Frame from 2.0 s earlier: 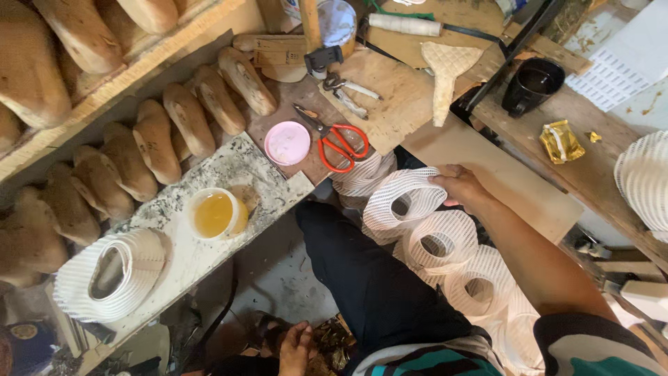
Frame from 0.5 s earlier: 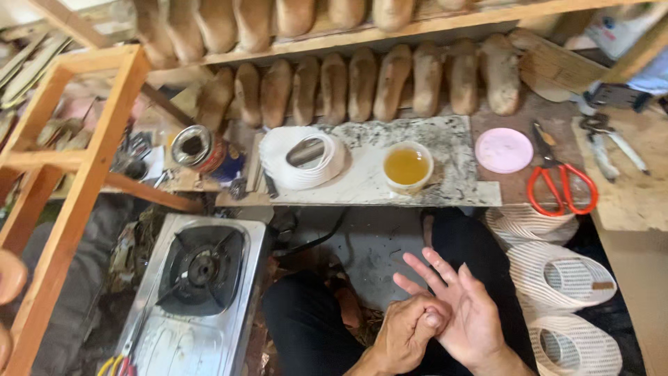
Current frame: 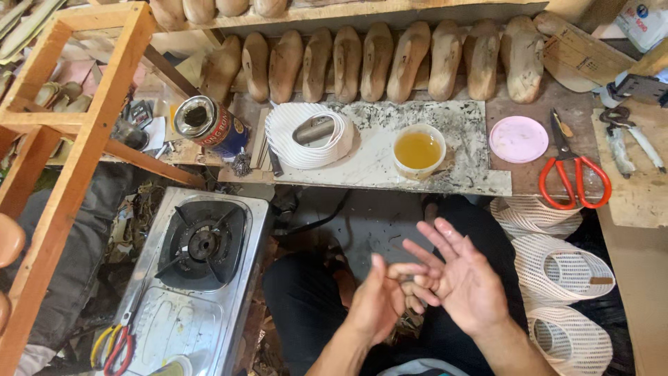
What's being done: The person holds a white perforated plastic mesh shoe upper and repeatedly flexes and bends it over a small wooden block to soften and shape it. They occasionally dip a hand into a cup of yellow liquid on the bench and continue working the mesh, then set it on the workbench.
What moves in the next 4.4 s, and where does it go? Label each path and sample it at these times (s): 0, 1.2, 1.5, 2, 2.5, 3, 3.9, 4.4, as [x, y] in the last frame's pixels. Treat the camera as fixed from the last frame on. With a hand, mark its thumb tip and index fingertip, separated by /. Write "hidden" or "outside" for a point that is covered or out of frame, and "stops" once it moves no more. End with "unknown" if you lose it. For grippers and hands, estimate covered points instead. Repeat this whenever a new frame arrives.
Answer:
white mesh shoe upper with tan tab: [308, 134] [308, 134] [308, 134] [318, 164] [340, 254] [326, 314] [344, 296] [357, 310]
left hand: [376, 257]/[420, 276] [356, 188]/[346, 165] [355, 170]/[336, 140] [320, 188]/[315, 177] [357, 235]/[356, 232] [364, 266]/[367, 259] [359, 251]/[361, 227] [368, 260]/[376, 239]
right hand: [472, 241]/[436, 222] [435, 273]/[420, 253] [428, 277]/[414, 263] [433, 272]/[420, 258] [414, 253]/[413, 222] [415, 214]/[417, 196] [406, 271]/[392, 245] [408, 278]/[384, 261]

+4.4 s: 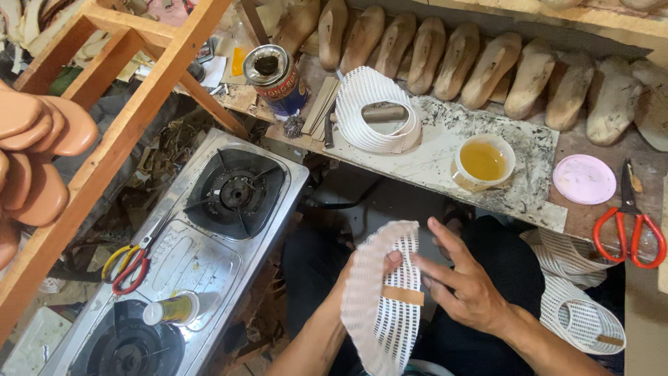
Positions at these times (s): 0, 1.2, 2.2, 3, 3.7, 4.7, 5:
white mesh shoe upper with tan tab: [382, 298] [334, 275] [366, 272] [346, 273] [372, 282] stops
left hand: [400, 253]/[409, 236] [373, 255]/[381, 253] [392, 248]/[399, 240] [341, 226]/[343, 215] [374, 226]/[388, 219] [385, 236]/[395, 237] [377, 234]/[387, 231]
right hand: [429, 282]/[413, 259] [464, 190]/[479, 160] [442, 256]/[423, 256] [468, 178]/[482, 152] [428, 258]/[423, 234] [450, 248]/[429, 236] [462, 185]/[477, 153]

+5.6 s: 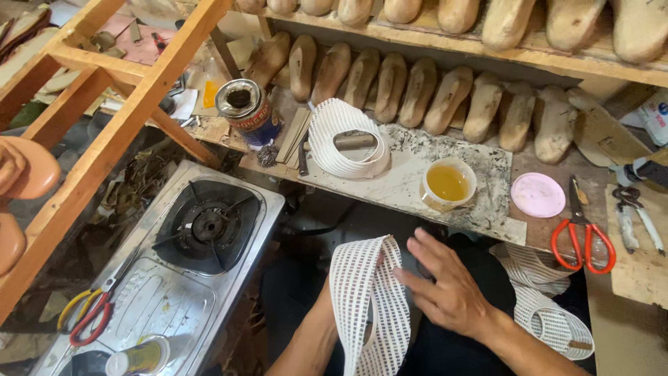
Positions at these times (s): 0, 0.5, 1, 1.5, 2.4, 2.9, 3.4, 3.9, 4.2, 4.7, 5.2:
white mesh shoe upper with tan tab: [369, 303] [371, 297] [349, 299] [359, 307] [337, 303] [346, 301] [342, 309] [337, 299] [342, 298] [335, 307] [348, 319]
left hand: [375, 256]/[383, 256] [360, 247]/[369, 234] [363, 252]/[371, 247] [371, 256]/[385, 256] [359, 276]/[370, 283] [369, 267]/[382, 269] [370, 271]/[383, 273] [357, 257]/[372, 262] [363, 267]/[378, 273] [358, 275]/[376, 281] [373, 285]/[390, 288]
right hand: [412, 289]/[395, 270] [401, 291]/[402, 254] [434, 215]/[441, 203] [419, 279]/[393, 258] [429, 202]/[442, 173] [426, 277]/[418, 251] [420, 295]/[398, 284] [416, 292]/[398, 282] [402, 288]/[391, 250] [426, 248]/[425, 233] [419, 279]/[392, 268]

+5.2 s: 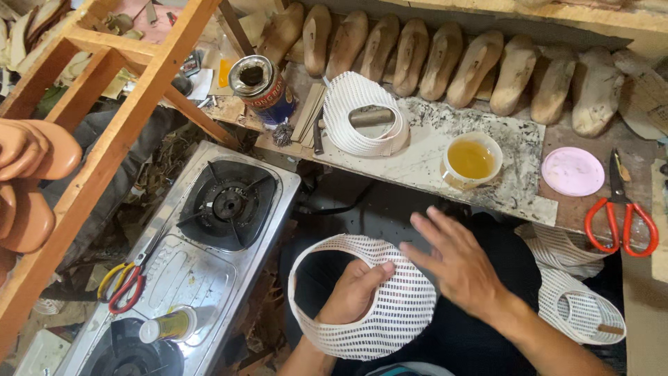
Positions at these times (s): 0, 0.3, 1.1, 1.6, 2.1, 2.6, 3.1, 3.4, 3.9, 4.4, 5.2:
white mesh shoe upper with tan tab: [362, 297] [354, 303] [347, 294] [355, 302] [350, 301] [358, 304] [341, 292] [346, 293] [360, 295] [364, 304] [367, 289]
left hand: [388, 264]/[405, 267] [387, 267]/[399, 263] [383, 264]/[396, 262] [394, 275]/[404, 278] [362, 253]/[369, 242] [380, 266]/[389, 250] [356, 257]/[358, 251] [358, 256]/[365, 242] [380, 261]/[394, 252] [386, 275]/[398, 262] [364, 253]/[367, 243]
right hand: [436, 259]/[408, 248] [415, 281]/[407, 239] [446, 241]/[439, 225] [435, 262]/[400, 250] [462, 187]/[474, 172] [430, 251]/[403, 232] [450, 194]/[449, 171] [462, 180]/[472, 163] [426, 255]/[410, 232] [429, 252]/[405, 244] [457, 183]/[466, 179]

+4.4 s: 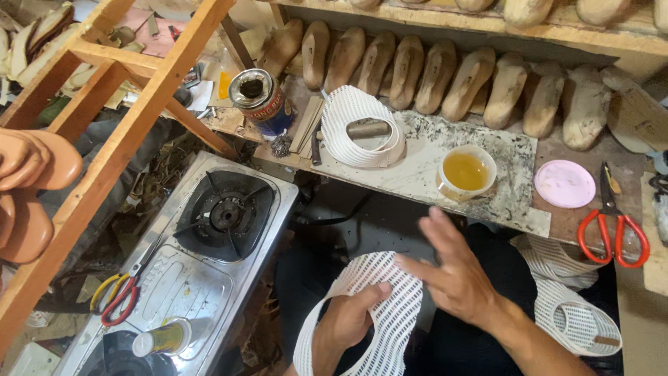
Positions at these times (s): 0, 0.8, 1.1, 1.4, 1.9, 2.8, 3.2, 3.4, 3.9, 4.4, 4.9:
white mesh shoe upper with tan tab: [361, 315] [364, 300] [378, 304] [377, 309] [377, 306] [373, 302] [378, 303] [381, 308] [377, 309] [366, 293] [359, 294]
left hand: [383, 286]/[396, 273] [362, 264]/[365, 253] [383, 278]/[395, 267] [384, 285]/[394, 267] [381, 277]/[388, 264] [376, 270]/[382, 271] [385, 270]/[390, 261] [393, 279]/[398, 272] [388, 276]/[391, 265] [369, 258]/[373, 251] [379, 273]/[387, 282]
right hand: [426, 263]/[402, 255] [453, 195]/[462, 191] [416, 263]/[403, 239] [422, 256]/[399, 236] [427, 265]/[404, 243] [441, 198]/[456, 175] [422, 281]/[411, 258] [419, 272]/[397, 256] [433, 275]/[409, 261] [426, 283]/[404, 272] [460, 206]/[465, 185]

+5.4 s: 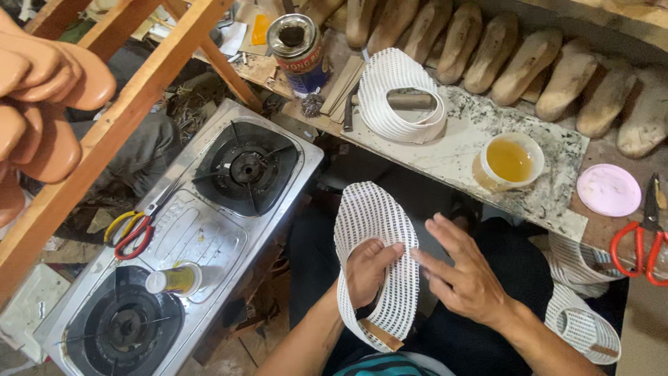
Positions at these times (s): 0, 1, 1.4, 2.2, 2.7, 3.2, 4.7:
white mesh shoe upper with tan tab: [377, 265] [357, 264] [342, 257] [370, 256] [338, 244] [367, 242] [563, 343]
left hand: [399, 245]/[411, 253] [385, 246]/[393, 246] [372, 244]/[380, 250] [402, 240]/[412, 238] [372, 231]/[381, 234] [395, 222]/[409, 224] [408, 268]/[405, 264]
right hand: [427, 272]/[413, 248] [425, 245]/[432, 205] [474, 182]/[492, 160] [432, 276]/[418, 261] [492, 190]/[503, 171] [417, 282]/[404, 255] outside

